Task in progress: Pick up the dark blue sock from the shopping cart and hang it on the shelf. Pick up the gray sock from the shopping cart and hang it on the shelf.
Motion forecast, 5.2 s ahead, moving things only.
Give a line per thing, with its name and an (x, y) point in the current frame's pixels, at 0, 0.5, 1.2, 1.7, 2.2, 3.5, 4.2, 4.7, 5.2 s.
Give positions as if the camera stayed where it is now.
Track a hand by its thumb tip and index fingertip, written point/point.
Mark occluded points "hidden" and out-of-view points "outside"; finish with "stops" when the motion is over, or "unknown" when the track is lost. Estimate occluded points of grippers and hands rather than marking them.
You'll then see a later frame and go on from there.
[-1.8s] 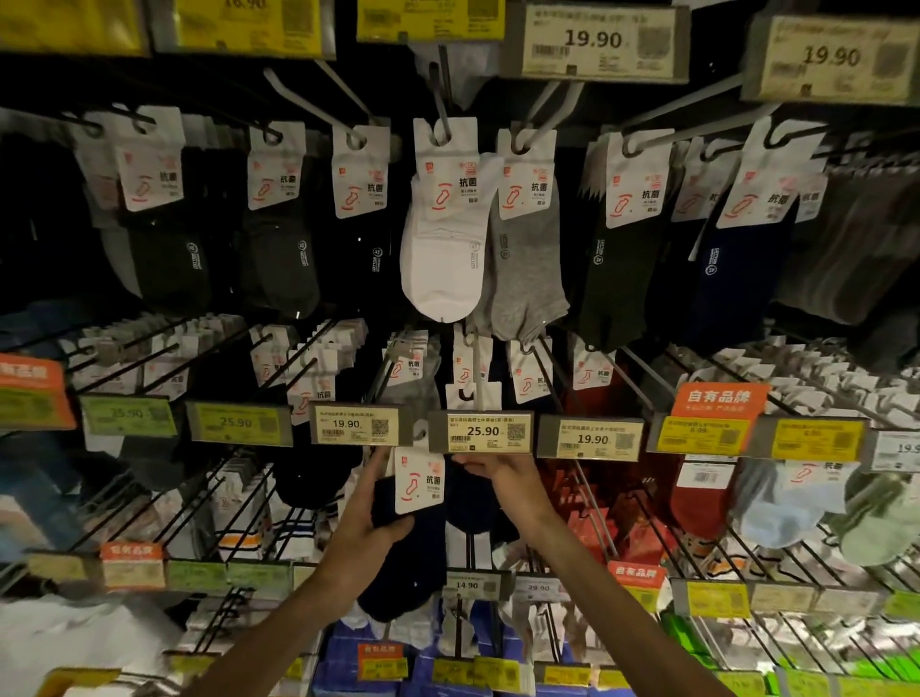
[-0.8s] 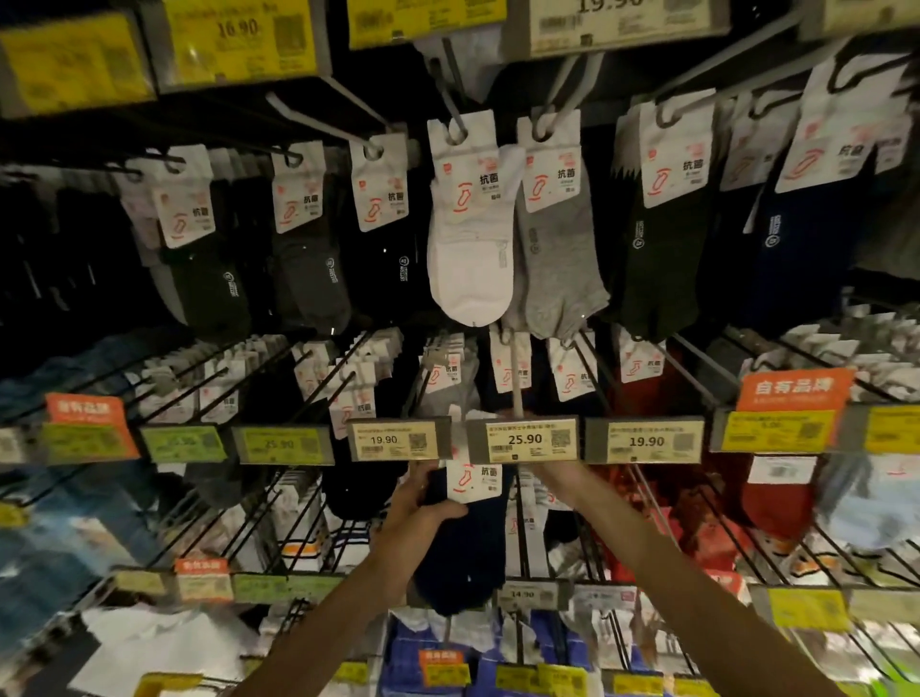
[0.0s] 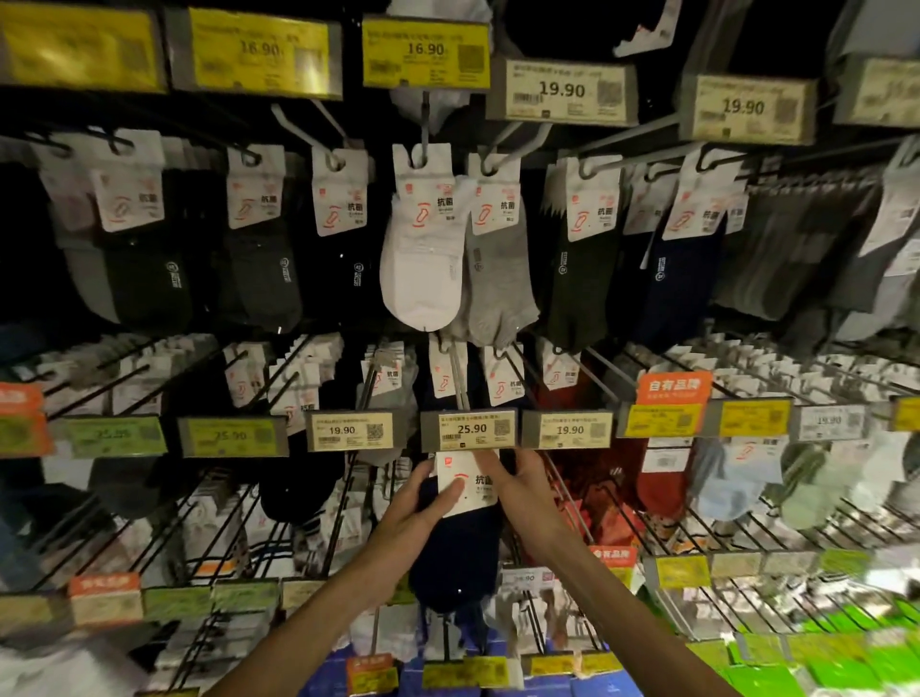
dark blue sock pack: (460, 526) (452, 516) (454, 473) (453, 431) (453, 396) hidden hidden hidden hidden
left hand: (463, 475)/(449, 446) (454, 466)/(451, 443) (424, 460)/(422, 459) unknown
right hand: (476, 445)/(468, 431) (473, 441)/(462, 426) (449, 448)/(438, 448) unknown

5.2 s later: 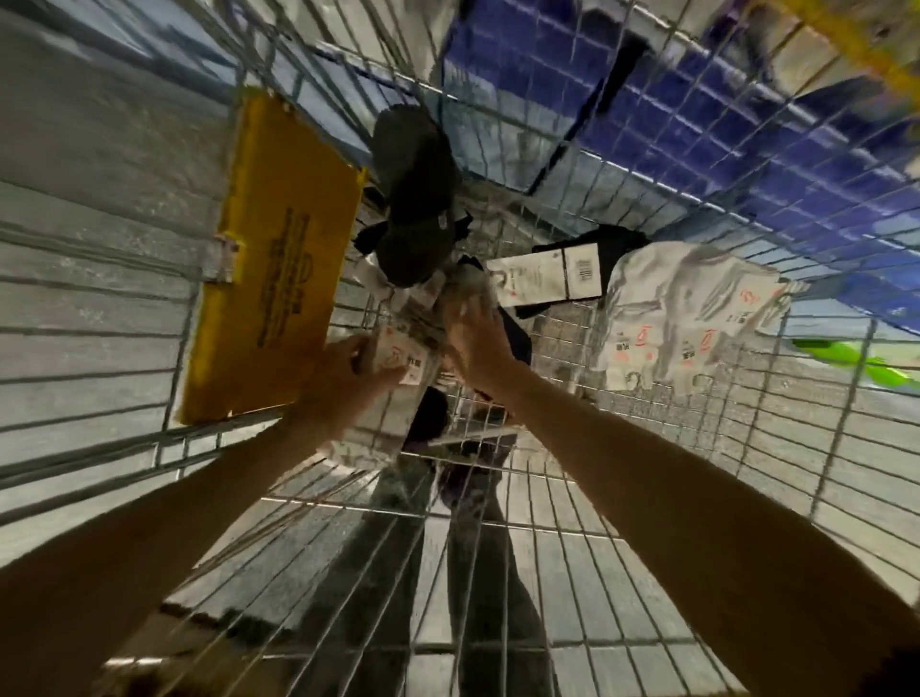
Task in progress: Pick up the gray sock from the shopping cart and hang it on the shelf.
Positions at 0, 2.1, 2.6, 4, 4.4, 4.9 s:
gray sock pack: hidden (433, 358) (516, 358) hidden hidden hidden
gray sock pack: (457, 295) (377, 418) (386, 357) hidden hidden hidden
gray sock pack: (385, 400) (330, 414) (342, 375) hidden hidden hidden
left hand: (405, 371)/(394, 348) (367, 392)/(345, 384) (385, 336)/(361, 321) unknown
right hand: (437, 345)/(449, 287) (389, 343)/(399, 341) (526, 345)/(515, 345) unknown

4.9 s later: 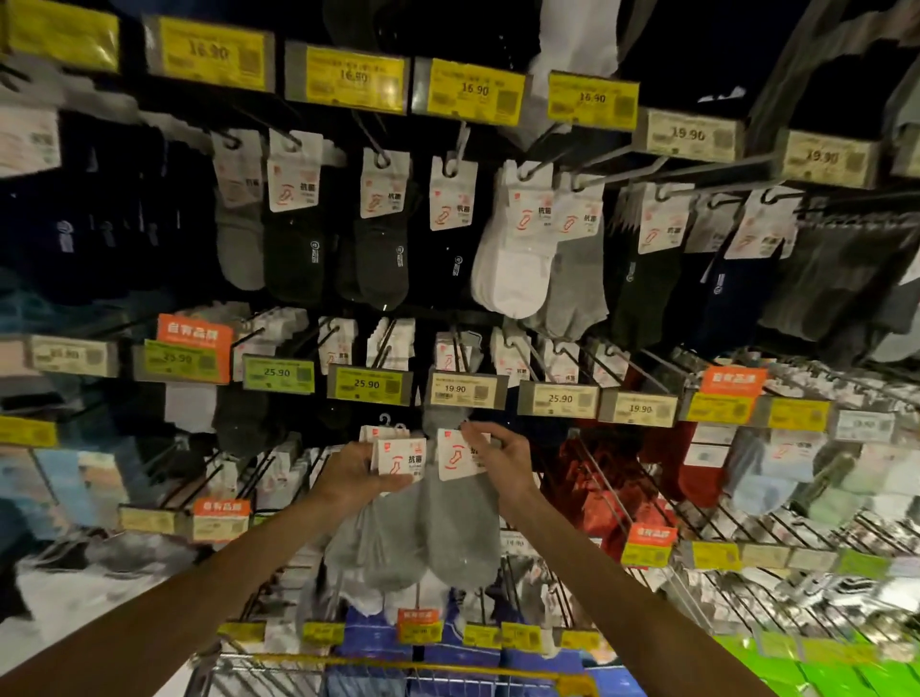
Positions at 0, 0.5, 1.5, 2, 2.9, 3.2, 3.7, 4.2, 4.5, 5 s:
gray sock pack: (461, 506) (467, 467) (465, 463) (447, 443) (459, 410) (451, 411) (451, 411) hidden hidden hidden
gray sock pack: (397, 512) (407, 488) (407, 485) (385, 483) (413, 476) (419, 489) (454, 534) (453, 489) (451, 485) (450, 478)
gray sock pack: (354, 525) (368, 498) (367, 493) (345, 492) (371, 490) (377, 504) (412, 538) (403, 495) (403, 492) (401, 486)
left hand: (402, 487)/(401, 453) (415, 462)/(410, 437) (414, 460)/(409, 435) (385, 464)/(378, 437) (410, 457)/(405, 434) (415, 467)/(414, 443) (455, 501)/(455, 478) (442, 466)/(436, 461) (444, 456)/(442, 447) (444, 444)/(445, 433)
right hand: (462, 431)/(460, 432) (461, 405)/(471, 396) (471, 406)/(467, 394) (471, 404)/(469, 396) (451, 396)/(464, 399) (454, 419)/(441, 423) (457, 457)/(454, 461) (461, 406)/(453, 401) (459, 403)/(457, 423) (464, 403)/(463, 415)

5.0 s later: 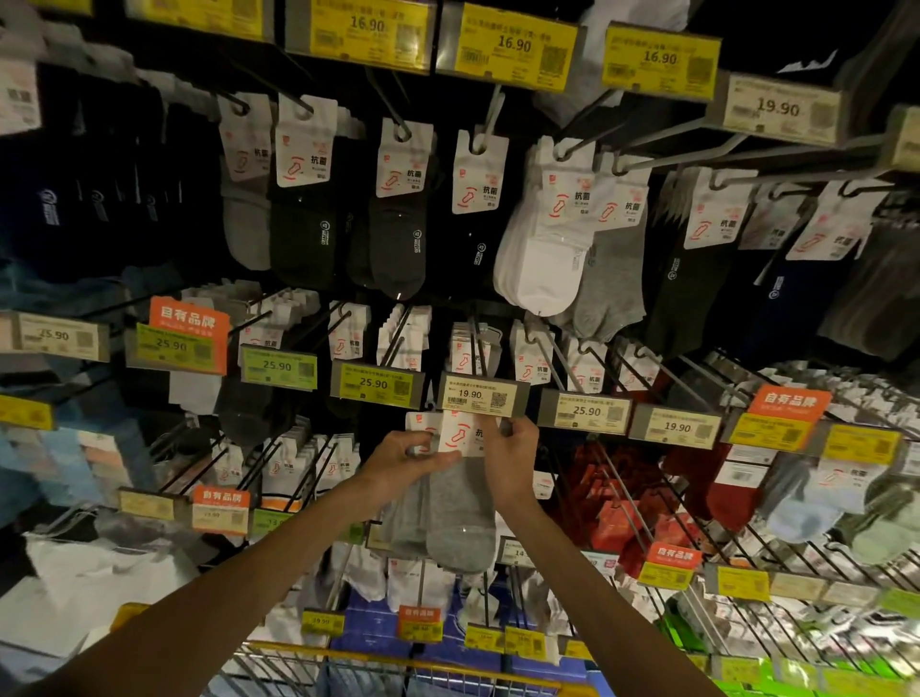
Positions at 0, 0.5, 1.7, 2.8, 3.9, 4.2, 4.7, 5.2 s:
gray sock pack: (461, 492) (463, 479) (462, 423) hidden hidden hidden hidden hidden
gray sock pack: (408, 496) (401, 490) (426, 516) (455, 474) (466, 431) (466, 426) (461, 420) (461, 420)
left hand: (457, 452)/(459, 440) (426, 441)/(422, 458) (431, 503)/(411, 421) (466, 467)/(462, 430) (452, 436)/(442, 405) (451, 428)/(455, 397) (433, 459)/(441, 416) outside/(370, 688)
right hand: (481, 409)/(479, 421) (469, 452)/(450, 437) (455, 452)/(448, 445) (473, 412)/(476, 403) (469, 415)/(460, 412) (485, 414)/(481, 426) (473, 438)/(464, 422) outside

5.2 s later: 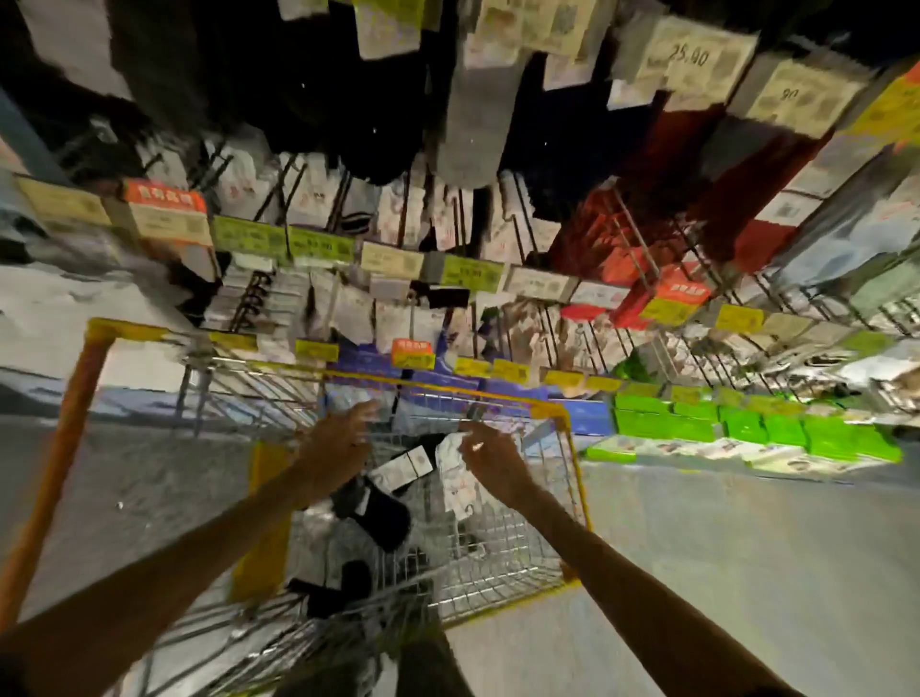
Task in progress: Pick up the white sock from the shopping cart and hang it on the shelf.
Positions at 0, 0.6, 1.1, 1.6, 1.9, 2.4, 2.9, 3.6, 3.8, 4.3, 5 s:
dark blue sock pack: hidden (385, 522) (379, 530) (381, 552) (400, 530) (412, 519) (412, 522) (423, 529) (453, 514) (475, 498) (472, 498)
white sock pack: hidden (485, 473) (485, 473) (485, 473) (485, 473) (478, 471) (480, 470) (476, 484) (482, 484) (498, 498) (497, 501)
left hand: (364, 441)/(373, 403) (365, 548)/(352, 523) (351, 545)/(347, 529) (369, 527)/(370, 536) (404, 520)/(403, 522) (416, 515)/(412, 510) (417, 520)/(412, 513) (428, 530)/(424, 518) (458, 512)/(454, 499) (477, 501)/(473, 488) (477, 502)/(475, 492)
right hand: (466, 448)/(460, 433) (416, 544)/(423, 515) (379, 533)/(395, 503) (388, 542)/(395, 541) (430, 523)/(428, 521) (474, 488)/(505, 477) (496, 501)/(499, 476) (501, 510)/(499, 496) (499, 514)/(503, 498) (497, 519)/(504, 509) (508, 510)/(506, 515)

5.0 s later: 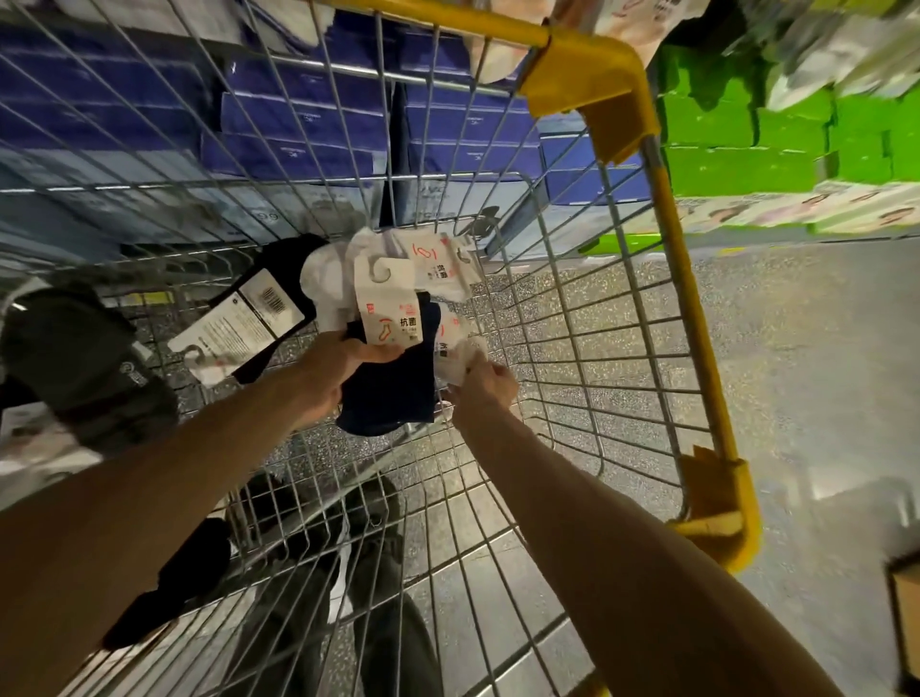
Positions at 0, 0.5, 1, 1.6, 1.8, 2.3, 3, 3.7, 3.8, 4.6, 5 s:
dark blue sock pack: (390, 355) (384, 354) (263, 376) (93, 470) (109, 537) (133, 541) (16, 488) hidden hidden hidden hidden
white sock pack: (454, 342) (454, 344) (382, 299) (182, 439) (187, 501) (199, 487) (113, 477) hidden hidden hidden hidden
white sock pack: (338, 331) (338, 331) (338, 331) (338, 331) (338, 331) (359, 339) (295, 406) hidden hidden hidden hidden
left hand: (405, 357)/(403, 334) (399, 359)/(398, 317) (277, 367)/(280, 355) (147, 367)/(209, 361) (202, 443)/(222, 411) (217, 439)/(211, 420) (117, 420)/(91, 390) unknown
right hand: (478, 356)/(474, 364) (464, 356)/(468, 360) (414, 309)/(446, 281) (184, 342)/(213, 294) (271, 346)/(283, 337) (335, 374)/(402, 343) (297, 406)/(306, 398) unknown

